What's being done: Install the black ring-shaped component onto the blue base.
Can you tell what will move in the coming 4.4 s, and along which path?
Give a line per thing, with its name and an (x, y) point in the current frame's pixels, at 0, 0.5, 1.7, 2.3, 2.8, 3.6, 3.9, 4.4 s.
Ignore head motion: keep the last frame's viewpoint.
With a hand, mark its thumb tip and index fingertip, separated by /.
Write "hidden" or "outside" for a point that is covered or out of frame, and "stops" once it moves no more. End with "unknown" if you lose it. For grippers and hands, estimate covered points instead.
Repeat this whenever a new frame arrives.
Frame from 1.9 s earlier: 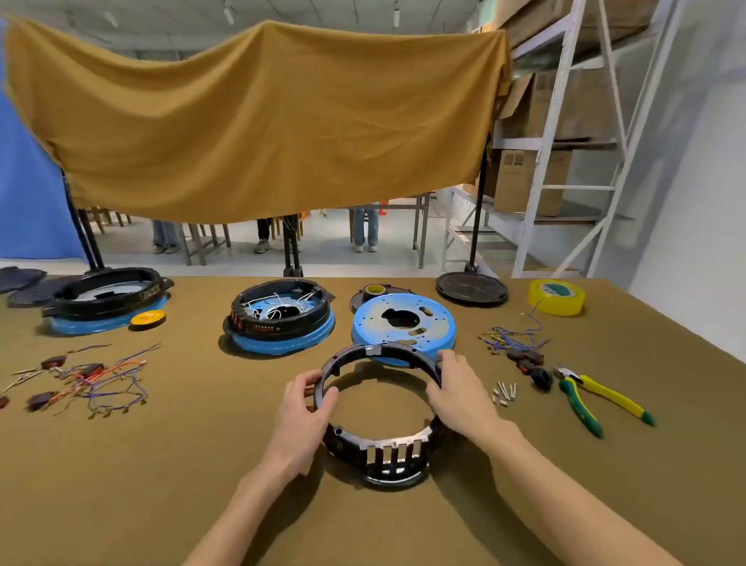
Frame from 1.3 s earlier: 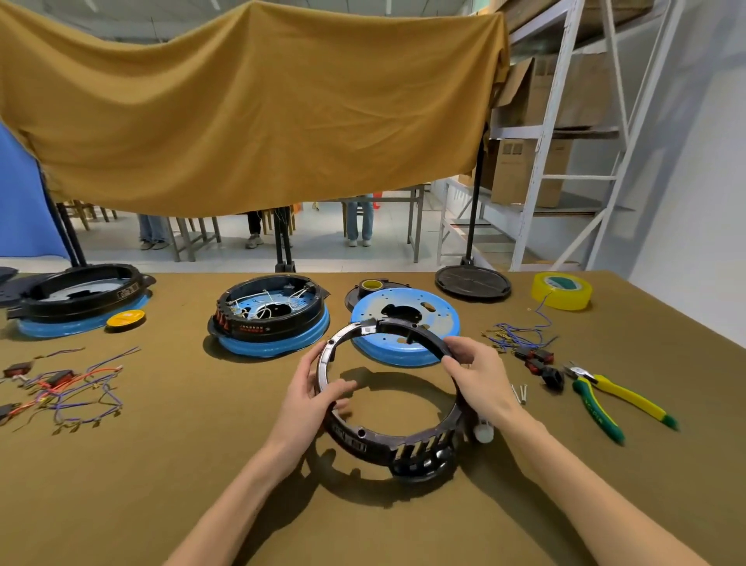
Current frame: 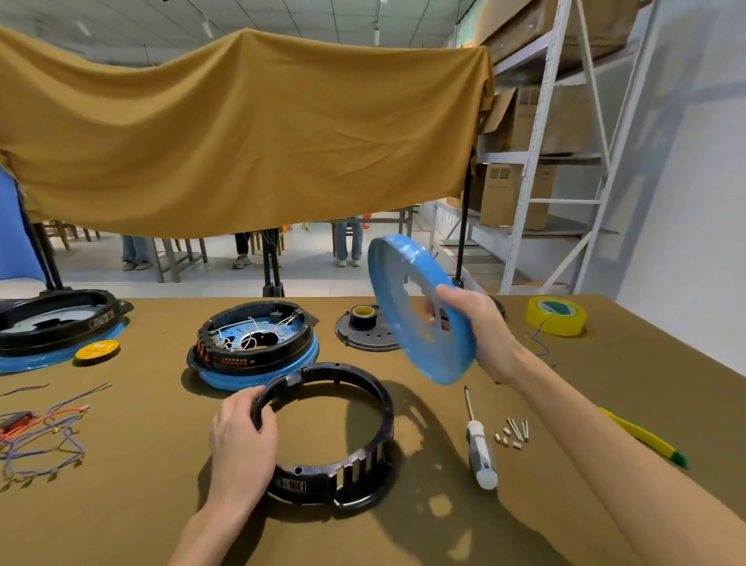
black plastic ring: (325, 434) (317, 446) (317, 446) (317, 446) (319, 434) (347, 422) (356, 424) (371, 419)
blue round base plate: (420, 308) (421, 346) (393, 332) (394, 406) (475, 371) (373, 437) stops
left hand: (265, 405)/(261, 384) (379, 415)/(383, 370) (320, 361)/(324, 335) (324, 442)/(333, 378) (351, 470)/(345, 468) (392, 442)/(373, 449) (321, 415)/(333, 408) (303, 391)/(286, 367)
right hand: (437, 289)/(420, 306) (496, 317)/(450, 318) (456, 346)/(445, 323) (440, 388)/(442, 389) (537, 364)/(541, 360) (439, 380)/(431, 404) (394, 402)/(408, 409) (438, 389)/(439, 410)

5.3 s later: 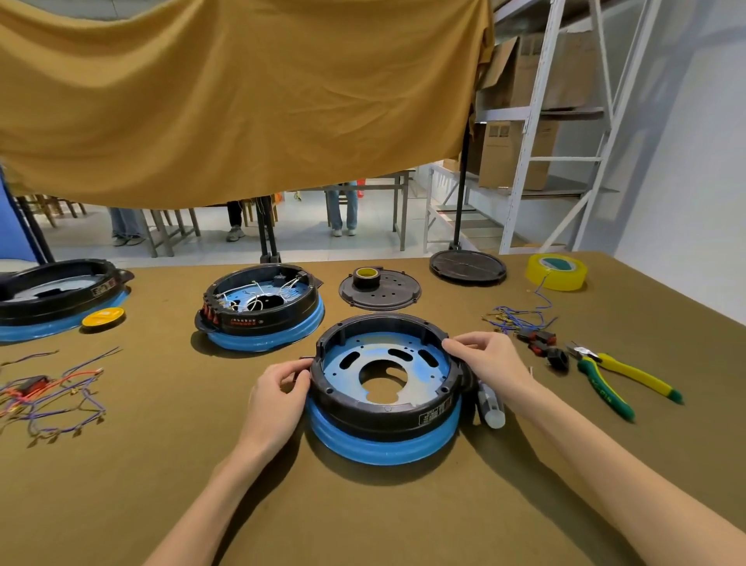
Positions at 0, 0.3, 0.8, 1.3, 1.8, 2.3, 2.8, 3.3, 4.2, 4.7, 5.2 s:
black plastic ring: (385, 377) (384, 380) (386, 367) (390, 362) (389, 332) (390, 357) (389, 364) stops
left hand: (303, 367)/(312, 355) (302, 372)/(314, 360) (315, 365)/(305, 344) (330, 341)/(326, 331) (311, 320)/(312, 292) (319, 334)/(323, 323) (318, 340)/(320, 329) (317, 342)/(322, 334) (315, 344)/(323, 340) (320, 349)/(322, 343) (320, 349)/(319, 337)
right hand: (441, 339)/(445, 341) (444, 346)/(450, 344) (431, 321)/(426, 317) (441, 311)/(436, 308) (452, 294)/(442, 291) (439, 306)/(439, 314) (432, 313)/(435, 321) (435, 315)/(433, 329) (429, 310)/(429, 321) stops

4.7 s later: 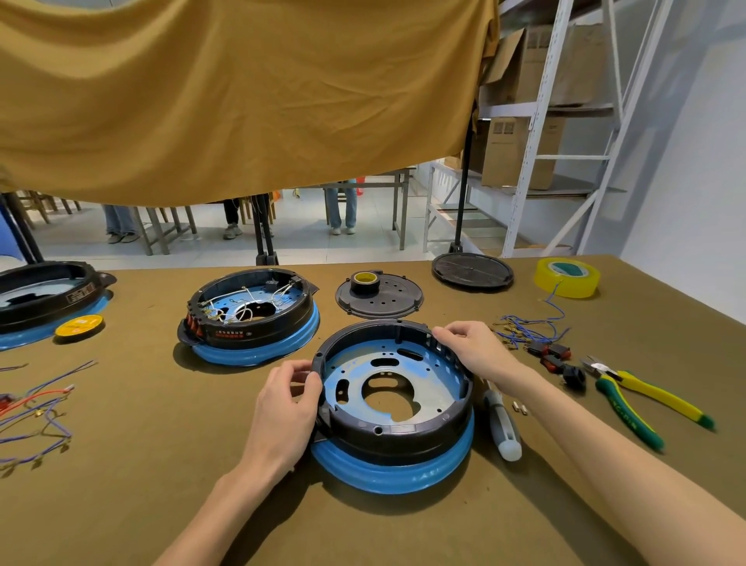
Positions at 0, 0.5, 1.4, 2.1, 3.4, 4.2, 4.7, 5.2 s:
black plastic ring: (390, 392) (389, 392) (389, 395) (390, 394) (380, 410) (380, 414) stops
left hand: (312, 368)/(315, 360) (312, 368)/(312, 353) (313, 375)/(314, 359) (425, 436)/(423, 403) (424, 462)/(431, 429) (440, 476)/(441, 442) (460, 461)/(434, 461) (460, 459)/(436, 448)
right hand: (432, 325)/(430, 335) (429, 325)/(429, 339) (426, 326)/(425, 335) (443, 335)/(456, 340) (424, 347)/(425, 357) (435, 343)/(452, 376) (422, 336)/(420, 352) (441, 353)/(435, 361)

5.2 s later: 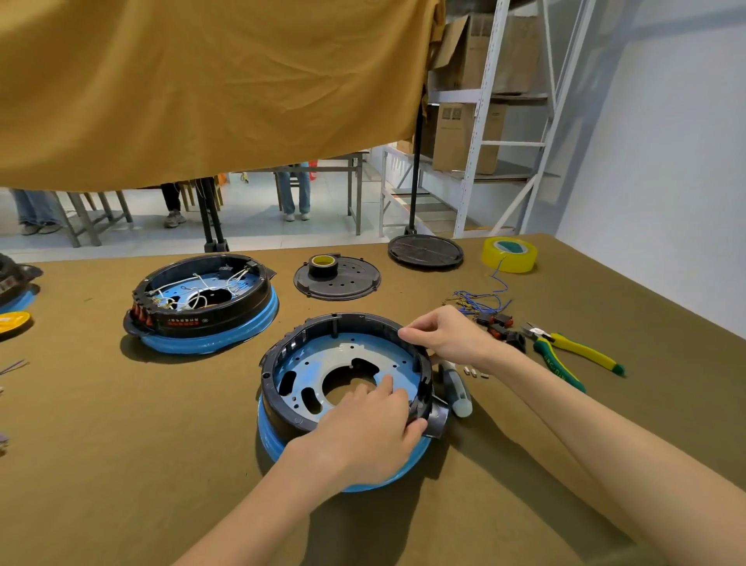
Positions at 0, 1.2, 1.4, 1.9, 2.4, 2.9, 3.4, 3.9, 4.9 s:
left hand: (419, 419)/(397, 413) (402, 362)/(428, 334) (400, 362)/(428, 333) (407, 363)/(422, 332) (361, 354)/(384, 355) (349, 354)/(354, 337) (306, 356)/(303, 354) (357, 380)/(360, 352) (414, 420)/(401, 368)
right hand: (400, 326)/(394, 334) (466, 362)/(459, 356) (478, 356)/(468, 348) (463, 362)/(458, 357) (424, 326)/(417, 328) (377, 308)/(376, 313) (394, 318)/(393, 324) (408, 303)/(407, 314) (410, 381)/(410, 384)

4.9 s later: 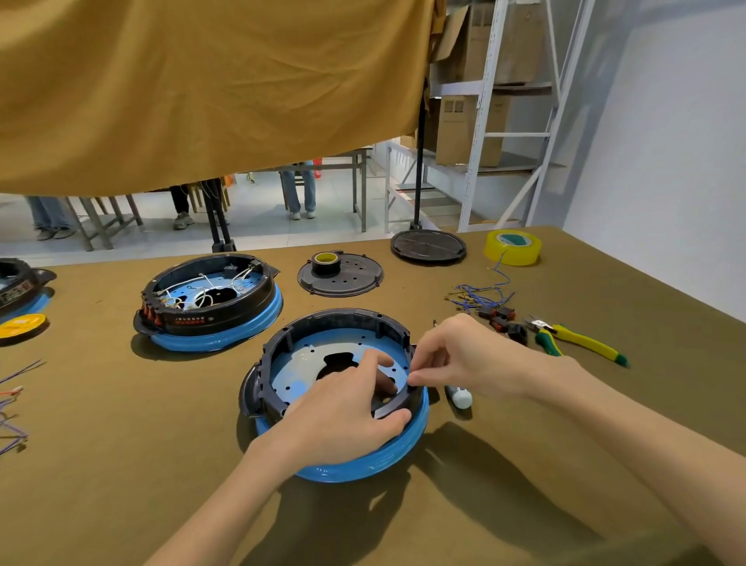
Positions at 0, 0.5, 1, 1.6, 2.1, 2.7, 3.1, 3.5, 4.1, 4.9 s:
black plastic ring: (337, 383) (336, 383) (336, 384) (335, 382) (336, 382) (334, 383) (333, 383) (332, 384) (329, 394) (327, 403)
blue round base plate: (340, 398) (340, 398) (339, 399) (340, 397) (339, 398) (338, 399) (336, 399) (336, 400) (332, 408) (324, 417)
left hand: (412, 411)/(400, 362) (413, 408)/(403, 367) (413, 408)/(404, 367) (413, 408)/(407, 382) (413, 414)/(405, 390) (414, 413)/(407, 389) (414, 412)/(407, 387) (413, 410)/(407, 384) (425, 426)/(402, 358) (390, 400)/(388, 387)
right hand: (409, 374)/(409, 377) (406, 375)/(402, 380) (418, 388)/(405, 384) (409, 393)/(404, 392) (415, 380)/(398, 384) (416, 384)/(405, 381) (416, 383)/(403, 383) (415, 394)/(405, 386) (403, 368)/(418, 380) (391, 342)/(388, 353)

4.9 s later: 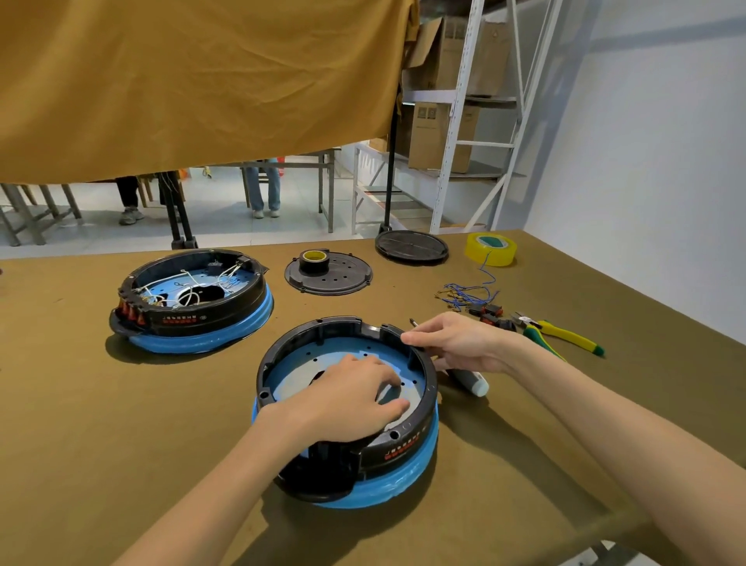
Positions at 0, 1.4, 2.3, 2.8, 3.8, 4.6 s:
black plastic ring: (346, 400) (348, 398) (347, 398) (344, 396) (357, 336) (359, 280)
blue round base plate: (345, 414) (346, 412) (346, 413) (347, 411) (363, 356) (369, 305)
left hand: (407, 395)/(399, 383) (402, 379)/(398, 356) (403, 382)/(399, 358) (401, 356)/(391, 341) (424, 372)/(420, 303) (381, 311)/(368, 257)
right hand: (401, 338)/(395, 349) (404, 332)/(417, 351) (403, 334)/(413, 349) (405, 331)/(417, 360) (411, 315)/(410, 341) (424, 257)/(399, 281)

